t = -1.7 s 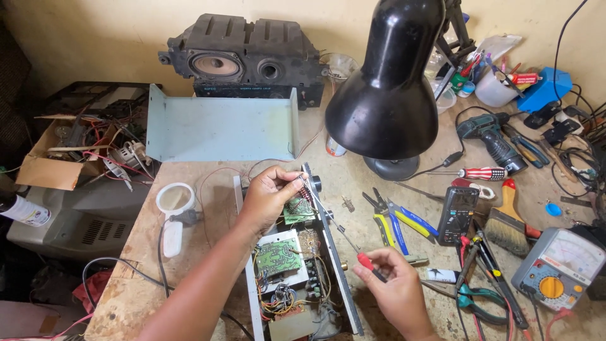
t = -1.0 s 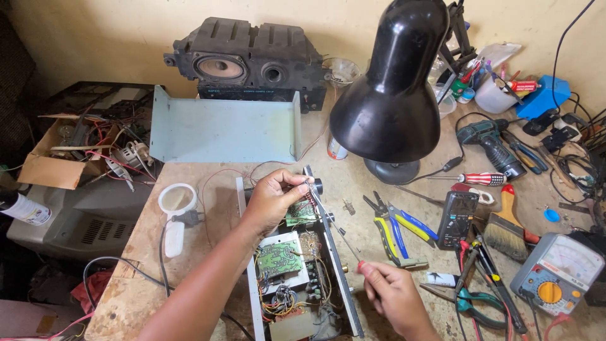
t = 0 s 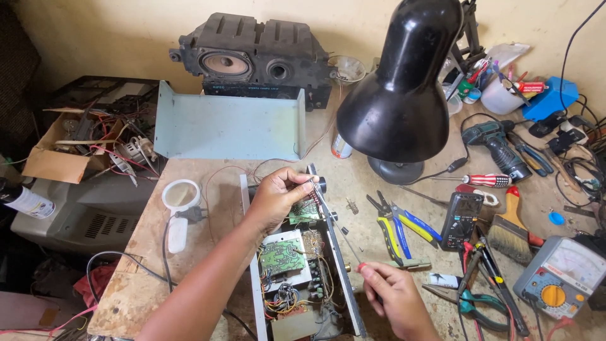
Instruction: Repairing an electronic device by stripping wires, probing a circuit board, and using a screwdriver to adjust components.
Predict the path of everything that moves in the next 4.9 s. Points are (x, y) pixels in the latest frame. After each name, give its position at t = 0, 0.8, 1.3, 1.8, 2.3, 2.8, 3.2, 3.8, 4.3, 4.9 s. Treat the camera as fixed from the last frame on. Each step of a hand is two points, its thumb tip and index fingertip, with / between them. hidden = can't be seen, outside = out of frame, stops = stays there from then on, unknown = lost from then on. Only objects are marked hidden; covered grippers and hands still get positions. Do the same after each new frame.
red and black handled screwdriver: (352, 249) (361, 246) (359, 247) (359, 247) (354, 250) (352, 254) (385, 265) (416, 308) (437, 307) (427, 319)
small metal switch with red wires: (314, 180) (312, 181) (314, 182) (316, 182) (314, 181) (314, 182) (312, 186) (331, 207) (338, 209) (333, 206)
left hand: (312, 189)/(306, 186) (311, 190)/(306, 186) (311, 189)/(306, 188) (312, 190)/(309, 187) (311, 188)/(306, 186) (312, 190)/(309, 187) (312, 192)/(316, 179) (329, 202)/(335, 190) (344, 210)/(348, 196) (361, 237)/(371, 232)
right hand: (366, 270)/(362, 264) (368, 270)/(375, 258) (365, 271)/(373, 258) (367, 272)/(367, 263) (370, 267)/(355, 273) (366, 271)/(354, 279) (398, 284)/(389, 279) (429, 334)/(431, 318) (445, 338)/(454, 319) outside/(438, 326)

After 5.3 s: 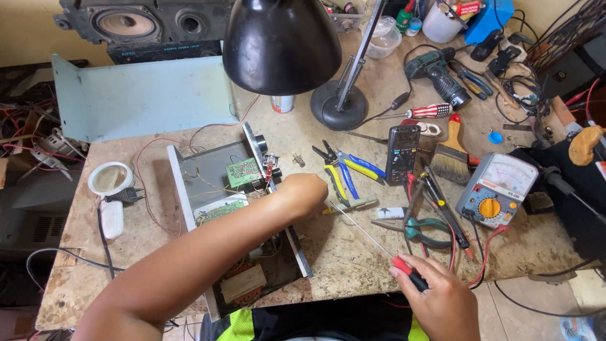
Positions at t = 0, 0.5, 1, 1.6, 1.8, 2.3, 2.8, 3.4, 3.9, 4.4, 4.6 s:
red and black handled screwdriver: (385, 252) (400, 247) (396, 250) (394, 248) (393, 246) (368, 233) (345, 227) (338, 219) (322, 211) (308, 209) (305, 211)
small metal switch with red wires: (272, 161) (272, 161) (272, 161) (272, 161) (272, 161) hidden hidden (272, 158) (243, 151) (240, 147) (245, 149)
left hand: (313, 208)/(308, 208) (303, 203)/(306, 211) (311, 200)/(310, 204) (304, 198)/(306, 201) (301, 192)/(309, 193) (313, 160)/(315, 162) (285, 166)/(290, 162) (265, 157)/(269, 142) (237, 153)/(240, 141) (227, 147)/(234, 128) (231, 150)/(239, 132)
right hand: (395, 273)/(401, 257) (406, 269)/(413, 258) (403, 271)/(409, 257) (399, 268)/(406, 255) (399, 266)/(406, 253) (375, 257)/(380, 239) (355, 252)/(360, 233) (349, 245)/(354, 228) (333, 235)/(336, 217) (319, 231)/(323, 210) (317, 234)/(321, 211)

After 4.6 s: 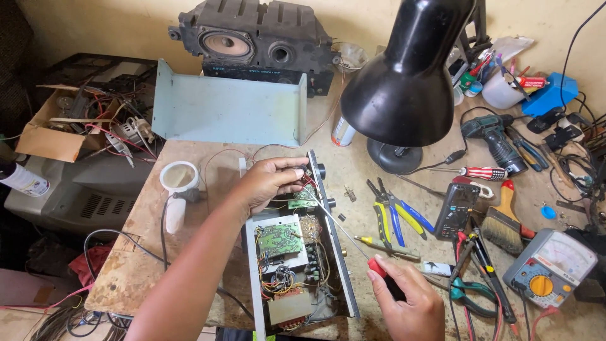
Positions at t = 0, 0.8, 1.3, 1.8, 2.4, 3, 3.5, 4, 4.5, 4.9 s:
red and black handled screwdriver: (361, 251) (366, 259) (367, 237) (364, 238) (365, 238) (344, 191) (316, 165) (349, 215) (356, 233) (360, 234)
small metal switch with red wires: (304, 175) (307, 180) (309, 185) (308, 187) (308, 187) (316, 193) (312, 187) (302, 178) stops
left hand: (299, 176)/(307, 160) (302, 179)/(315, 165) (312, 177)/(325, 173) (312, 177)/(317, 182) (314, 181)/(318, 183) (321, 189)/(323, 192) (316, 182)/(319, 187) (301, 169)/(309, 173) (303, 172)/(309, 177) (306, 175)/(310, 178)
right hand: (370, 277)/(378, 255) (375, 283)/(383, 265) (376, 264)/(384, 246) (375, 263)/(381, 246) (374, 263)/(381, 245) (354, 214)/(352, 203) (319, 190)/(319, 185) (357, 238)/(359, 217) (367, 257)/(373, 237) (371, 259)/(377, 239)

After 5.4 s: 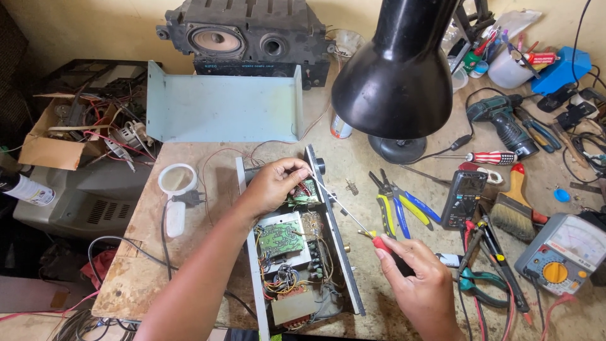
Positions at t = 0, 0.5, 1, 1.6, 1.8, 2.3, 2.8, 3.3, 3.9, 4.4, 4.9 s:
red and black handled screwdriver: (365, 230) (367, 229) (368, 250) (366, 243) stops
right hand: (380, 254)/(382, 236) (382, 254)/(386, 235) (385, 272)/(385, 256) (381, 265)/(384, 248) (379, 263)/(382, 245) stops

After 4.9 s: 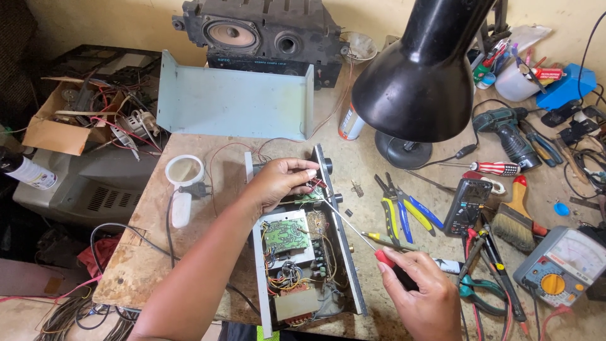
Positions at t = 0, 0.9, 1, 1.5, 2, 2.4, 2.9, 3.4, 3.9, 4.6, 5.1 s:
red and black handled screwdriver: (368, 244) (368, 246) (367, 246) (367, 245) (369, 245) (368, 248) (361, 243) (369, 248) (387, 248) (379, 235) (373, 245)
small metal switch with red wires: (312, 178) (312, 178) (312, 178) (311, 178) (311, 178) (311, 178) (310, 180) (310, 176) (312, 183) (314, 185) (298, 162)
left hand: (312, 176)/(319, 167) (312, 176)/(318, 167) (313, 177)/(319, 167) (311, 175)/(318, 166) (311, 175)/(317, 166) (310, 174)/(317, 166) (312, 174)/(318, 167) (310, 173)/(316, 165) (313, 176)/(324, 170) (316, 179)/(325, 176) (295, 155)/(303, 147)
right hand: (382, 266)/(385, 249) (382, 269)/(386, 252) (381, 268)/(384, 252) (382, 267)/(385, 250) (383, 268)/(386, 251) (383, 271)/(385, 253) (376, 265)/(378, 249) (384, 271)/(386, 254) (400, 270)/(405, 256) (392, 261)/(397, 243) (392, 269)/(391, 254)

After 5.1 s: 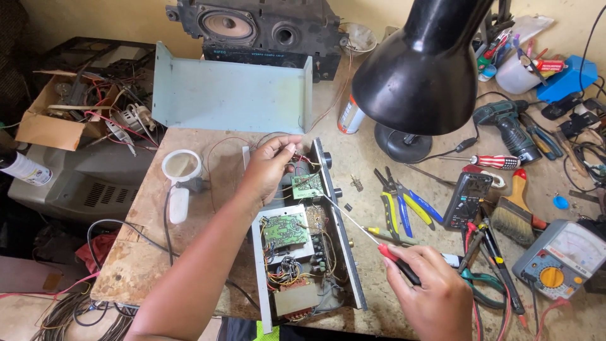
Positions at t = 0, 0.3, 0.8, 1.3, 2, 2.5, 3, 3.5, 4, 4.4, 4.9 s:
red and black handled screwdriver: (372, 238) (370, 234) (383, 223) (381, 222) (402, 226) (389, 217) (390, 216) (401, 236) (398, 243) (393, 240) (385, 233)
small metal switch with red wires: (296, 154) (294, 154) (307, 174) (306, 173) (304, 198) (307, 196) (308, 196) (298, 172) (308, 175) (307, 176) (295, 159)
left hand: (293, 148)/(301, 139) (291, 146)/(302, 141) (313, 162)/(324, 160) (312, 166)/(320, 164) (314, 183)/(321, 185) (317, 182)/(324, 183) (316, 183)/(326, 173) (301, 162)/(309, 164) (306, 175)/(315, 163) (305, 174)/(313, 162) (295, 157)/(300, 147)
right hand: (391, 261)/(390, 247) (387, 258)/(387, 242) (397, 248)/(403, 231) (391, 241)/(394, 228) (413, 236)/(411, 240) (387, 216)/(375, 219) (374, 209)/(370, 210) (375, 229)/(372, 214) (370, 240)/(368, 225) (364, 231)/(361, 222) (353, 223)/(353, 215)

